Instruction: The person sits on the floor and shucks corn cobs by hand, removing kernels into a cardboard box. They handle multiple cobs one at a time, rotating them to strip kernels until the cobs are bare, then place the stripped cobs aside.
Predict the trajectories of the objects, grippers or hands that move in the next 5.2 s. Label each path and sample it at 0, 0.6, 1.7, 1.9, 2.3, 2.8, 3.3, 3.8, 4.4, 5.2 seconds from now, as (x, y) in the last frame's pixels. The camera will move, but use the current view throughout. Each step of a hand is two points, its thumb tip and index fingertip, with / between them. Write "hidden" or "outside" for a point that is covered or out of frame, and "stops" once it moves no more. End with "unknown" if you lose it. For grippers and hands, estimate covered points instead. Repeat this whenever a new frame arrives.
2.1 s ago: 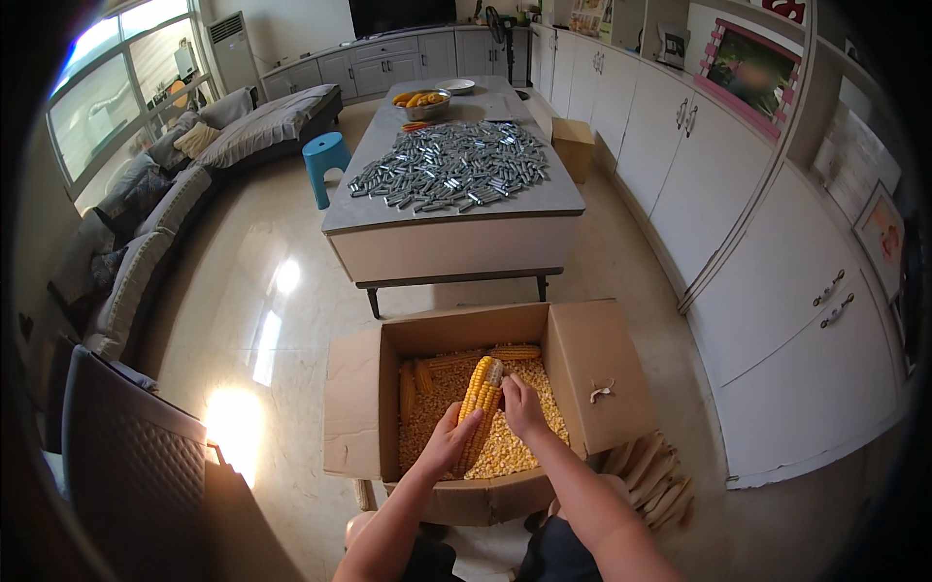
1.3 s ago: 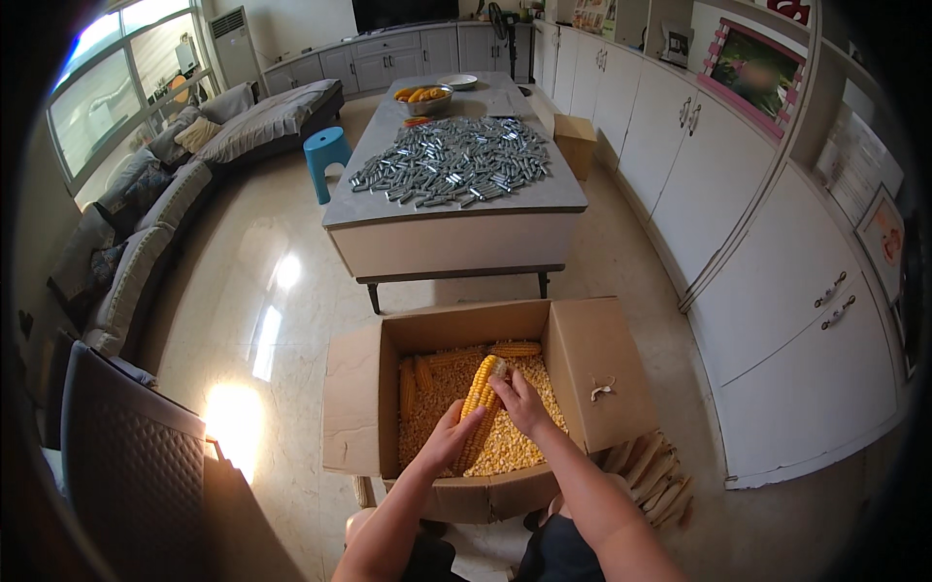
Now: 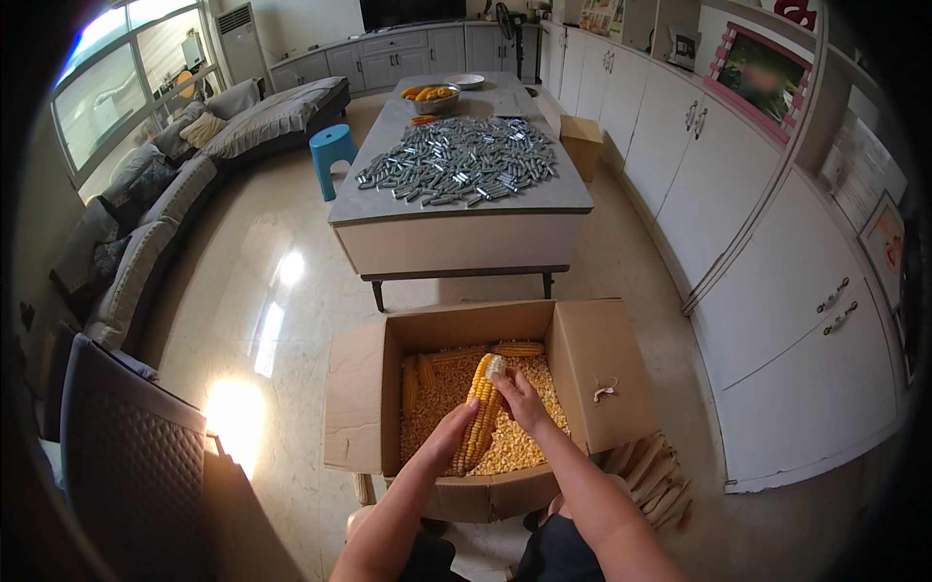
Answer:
left hand: (476, 403)/(491, 410) (469, 397)/(492, 410) (498, 410)/(485, 409) (494, 407)/(481, 407) (492, 409)/(482, 408) (476, 399)/(487, 401) (475, 399)/(493, 402) (472, 401)/(494, 404) (459, 384)/(454, 389) (462, 390)/(462, 386)
right hand: (502, 372)/(494, 372) (506, 370)/(497, 372) (513, 379)/(505, 381) (505, 376)/(494, 378) (504, 380)/(500, 391) (500, 374)/(483, 374) (507, 370)/(491, 369) (502, 371)/(490, 369) (469, 423)/(486, 403) (480, 414)/(475, 408)

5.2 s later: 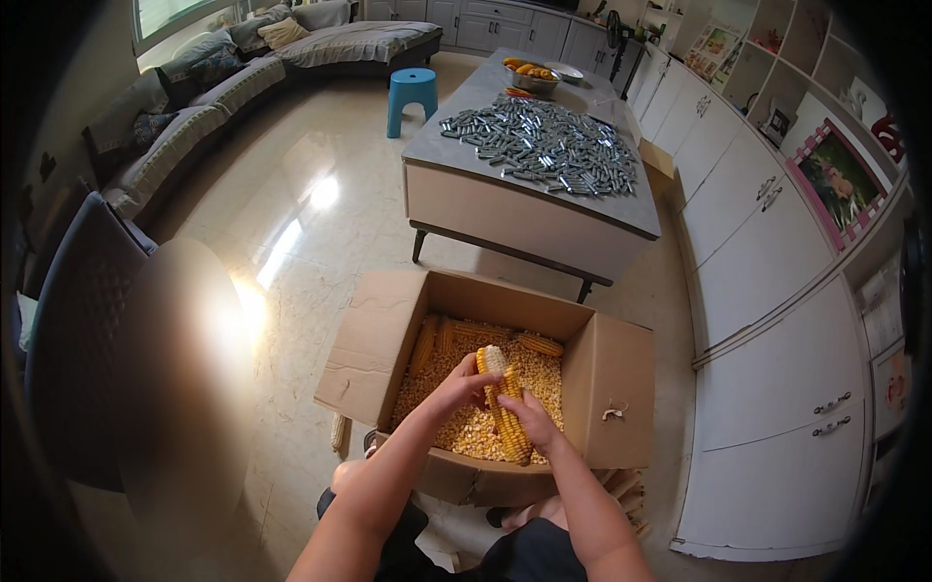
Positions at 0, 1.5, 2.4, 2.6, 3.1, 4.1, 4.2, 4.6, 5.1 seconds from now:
right hand: (504, 397)/(498, 389) (494, 403)/(495, 392) (491, 402)/(497, 395) (492, 406)/(509, 395) (493, 407)/(511, 395) (488, 413)/(515, 389) stops

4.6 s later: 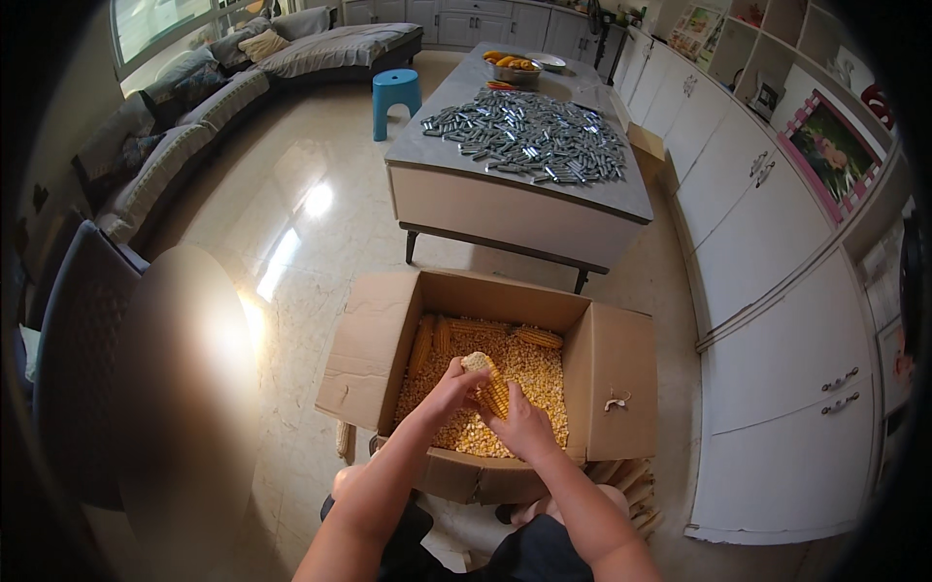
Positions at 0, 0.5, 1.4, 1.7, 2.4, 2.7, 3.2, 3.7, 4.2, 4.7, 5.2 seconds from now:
right hand: (484, 412)/(513, 386) (485, 415)/(511, 386) (485, 414)/(511, 387) (483, 413)/(511, 386) (481, 416)/(509, 384) (484, 412)/(510, 382) (478, 415)/(507, 389) (484, 407)/(509, 387) (486, 403)/(505, 386) (482, 406)/(503, 383) (477, 412)/(492, 396)

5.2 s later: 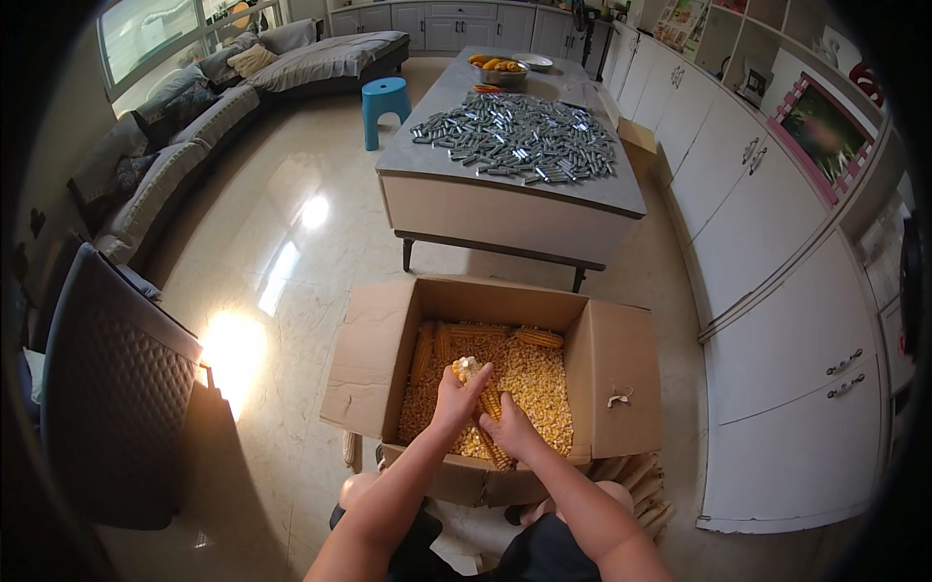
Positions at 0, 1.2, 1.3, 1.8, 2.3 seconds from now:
yellow corn cob with pale bare tip: (486, 409) (484, 407) (486, 407) (486, 409) (501, 392)
left hand: (486, 369)/(473, 367) (485, 366)/(479, 360) (488, 369)/(480, 361) (484, 367)/(478, 362) (507, 379)/(506, 378)
right hand: (478, 415)/(493, 399) (482, 408)/(487, 396) (483, 405)/(487, 394) (483, 410)/(493, 399) (520, 374)/(504, 372)

